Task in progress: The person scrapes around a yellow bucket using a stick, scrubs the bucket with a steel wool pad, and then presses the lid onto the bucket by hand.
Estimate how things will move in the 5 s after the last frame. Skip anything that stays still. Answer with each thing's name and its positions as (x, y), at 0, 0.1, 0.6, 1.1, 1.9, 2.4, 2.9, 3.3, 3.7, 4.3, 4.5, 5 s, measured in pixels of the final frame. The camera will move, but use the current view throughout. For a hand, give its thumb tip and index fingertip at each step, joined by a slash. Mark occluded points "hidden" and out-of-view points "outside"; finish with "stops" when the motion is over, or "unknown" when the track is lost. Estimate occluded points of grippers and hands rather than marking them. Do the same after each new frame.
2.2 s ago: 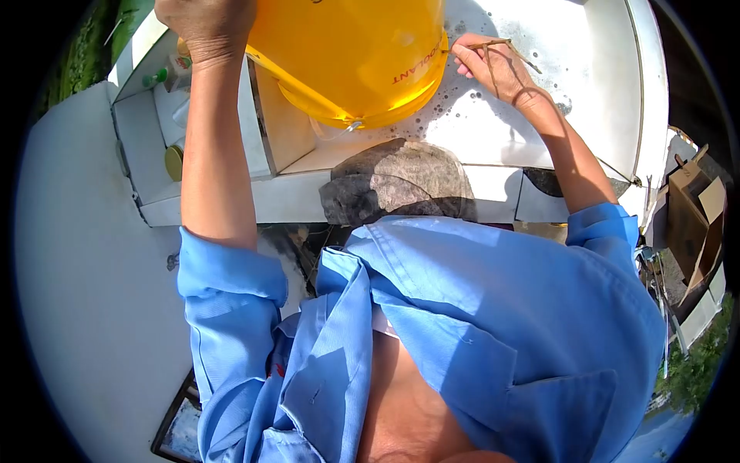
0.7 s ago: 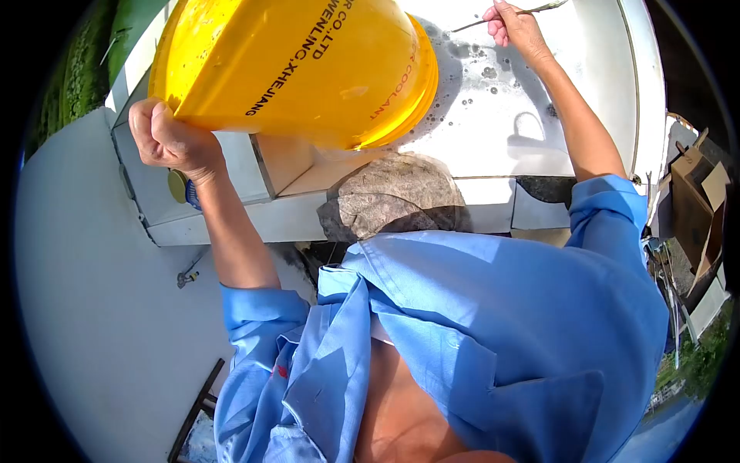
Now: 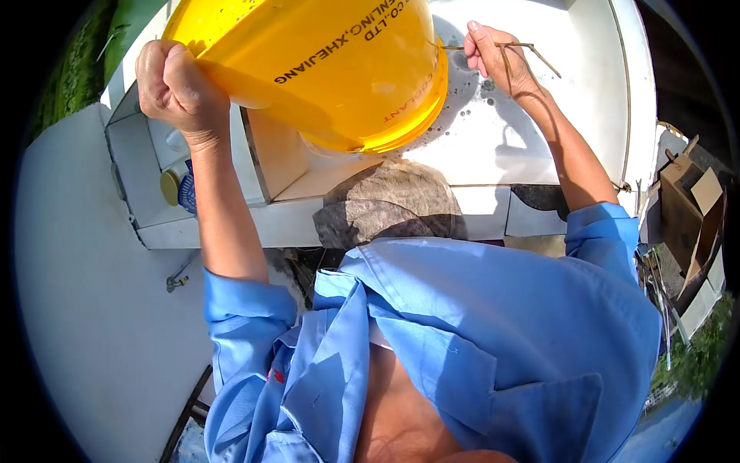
yellow plastic bucket: (318, 64) (314, 66) (327, 84) (344, 89) (354, 102) (336, 95) (345, 104) (350, 99) (347, 101) (347, 91) stops
thin wooden stick: (504, 45) (496, 44) (484, 132) (493, 81) (455, 169) (543, 99) (503, 86) (500, 108) (487, 141) (492, 55) (497, 80) (491, 60)
left hand: (178, 51)/(186, 58) (173, 52)/(181, 58) (189, 47)/(195, 50) (215, 66)/(215, 47) (233, 56)/(224, 37) (234, 131)/(234, 131) (234, 147)/(212, 124) (236, 139)/(224, 108) (235, 138)/(219, 110) (234, 142)/(219, 110) (231, 141)/(217, 113) (227, 138)/(216, 111)
right hand: (469, 23)/(470, 51) (460, 21)/(461, 54) (442, 102)/(447, 109) (458, 64)/(467, 89) (423, 151)/(435, 155) (518, 72)/(511, 95) (479, 67)/(463, 74) (477, 95)/(470, 97) (469, 128)/(466, 126) (472, 44)/(460, 51) (473, 65)/(465, 76) (483, 45)/(479, 37)

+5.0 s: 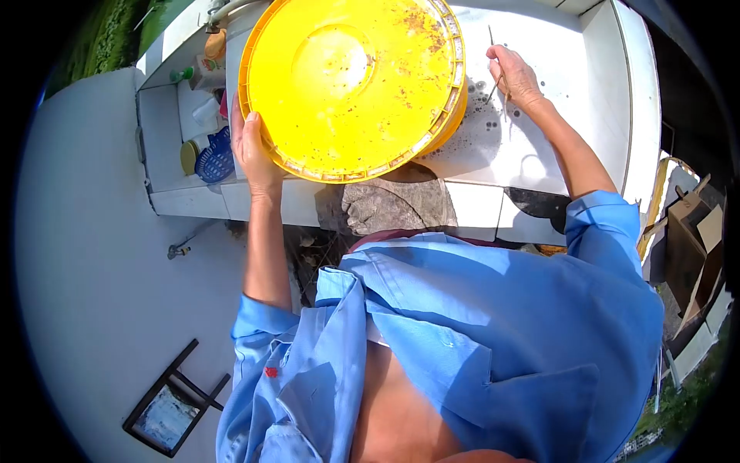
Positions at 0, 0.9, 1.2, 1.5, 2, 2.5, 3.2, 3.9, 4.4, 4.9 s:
yellow plastic bucket: (356, 83) (352, 53) (354, 52) (349, 60) (343, 73) (335, 67) (347, 68) (346, 81) (350, 84) (336, 87)
steel wool pad: hidden hidden hidden (533, 67) outside outside outside (291, 3) outside outside
left hand: (249, 106)/(244, 84) (240, 73)/(240, 50) (246, 71)/(247, 46) (247, 66)/(246, 38) (256, 43)/(258, 24) (267, 39)/(262, 18) (274, 38)/(252, 18) (253, 50)/(242, 29) (289, 35)/(283, 12) (273, 43)/(268, 17)
right hand: (494, 59)/(491, 51) (538, 148)/(529, 124) (529, 107)/(525, 88) (520, 66)/(520, 47) outside outside outside outside outside outside

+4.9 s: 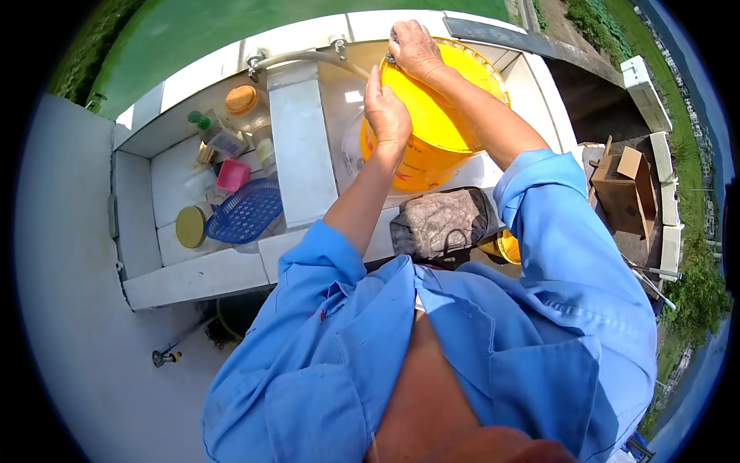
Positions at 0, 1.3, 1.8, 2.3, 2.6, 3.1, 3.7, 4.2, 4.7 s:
yellow plastic bucket: (432, 118) (440, 120) (449, 123) (447, 119) (451, 121) (453, 120) (456, 119) stops
steel wool pad: (393, 53) (485, 95) (417, 70) (446, 71) (445, 94) (439, 72) (474, 67) (491, 73) (483, 90)
left hand: (388, 81)/(378, 62) (391, 68)/(391, 55) (397, 70)/(393, 57) (397, 69)/(392, 56) (400, 71)/(395, 58) (402, 73)/(396, 60) (405, 75)/(400, 62) (408, 74)/(402, 60) (414, 78)/(405, 63)
right hand: (393, 37)/(400, 28) (485, 75)/(492, 70) (421, 57)/(428, 50) (451, 59)/(457, 55) (449, 78)/(455, 70) (447, 61)/(454, 55) (468, 53)/(475, 51) (484, 60)/(490, 60) (477, 69)/(482, 68)

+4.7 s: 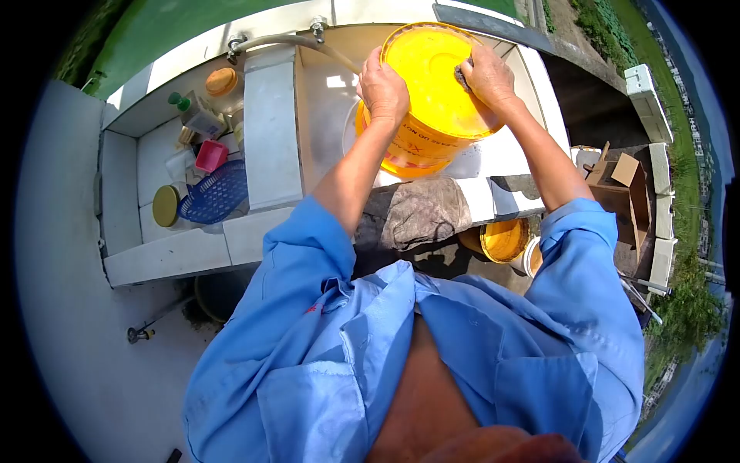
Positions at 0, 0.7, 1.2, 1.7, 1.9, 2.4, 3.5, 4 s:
yellow plastic bucket: (432, 102) (440, 101) (439, 101) (440, 97) (443, 99) (440, 98) (389, 89) (397, 87)
steel wool pad: (462, 76) (454, 56) (425, 36) (395, 50) (446, 28) (488, 63) (351, 38) (418, 60)
left hand: (386, 60)/(378, 45) (395, 62)/(386, 46) (394, 65)/(386, 48) (392, 66)/(377, 47) (395, 66)/(383, 47) (387, 71)/(375, 50) (345, 38)/(332, 23) (357, 49)/(351, 31)
right hand: (456, 54)/(463, 53) (454, 42)/(461, 39) (427, 22)/(432, 16) (396, 31)/(400, 25) (442, 15)/(445, 13) (484, 50)/(486, 48) (339, 32)/(341, 20) (412, 41)/(424, 33)

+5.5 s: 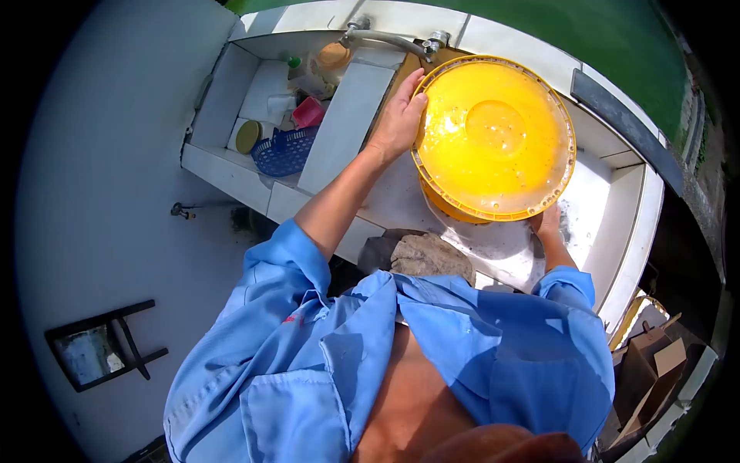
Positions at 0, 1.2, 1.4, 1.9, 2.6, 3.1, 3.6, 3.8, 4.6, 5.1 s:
yellow plastic bucket: (490, 141) (477, 159) (477, 158) (484, 155) (484, 159) (483, 162) (475, 165) stops
steel wool pad: hidden (556, 177) (550, 112) (525, 164) (533, 128) (575, 144) (505, 171) (573, 145) (529, 174) (512, 194)
left hand: (424, 90)/(422, 70) (493, 142)/(503, 108) (496, 144)/(505, 110) (501, 134)/(509, 101) unknown
right hand: (535, 209)/(543, 195) (555, 169)/(556, 156) (548, 112)/(550, 101) (530, 164)/(530, 150) (534, 128)/(530, 113) (570, 142)/(570, 139) (511, 177)/(515, 162) (570, 141)/(578, 134) (525, 173)/(529, 162) (505, 194)/(506, 180)

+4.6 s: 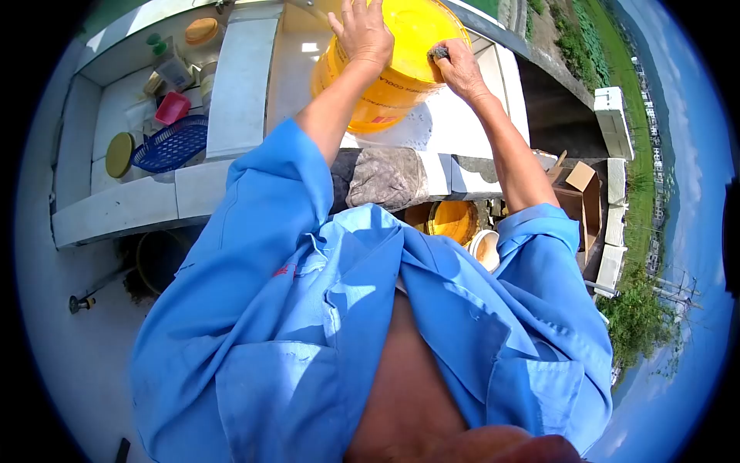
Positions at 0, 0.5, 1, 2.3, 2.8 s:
yellow plastic bucket: (393, 63) (389, 61) (393, 63) (391, 59) (408, 70)
steel wool pad: (439, 53) (437, 66) (431, 68) (422, 12) (407, 60)
left hand: (384, 16)/(380, 3) (368, 10)/(362, 1) (352, 11)/(348, 3) (359, 14)/(351, 3) outside
right hand: (437, 52)/(435, 46) (433, 66)/(427, 59) (428, 62)/(425, 55) (421, 11)/(422, 4) (420, 68)/(405, 52)

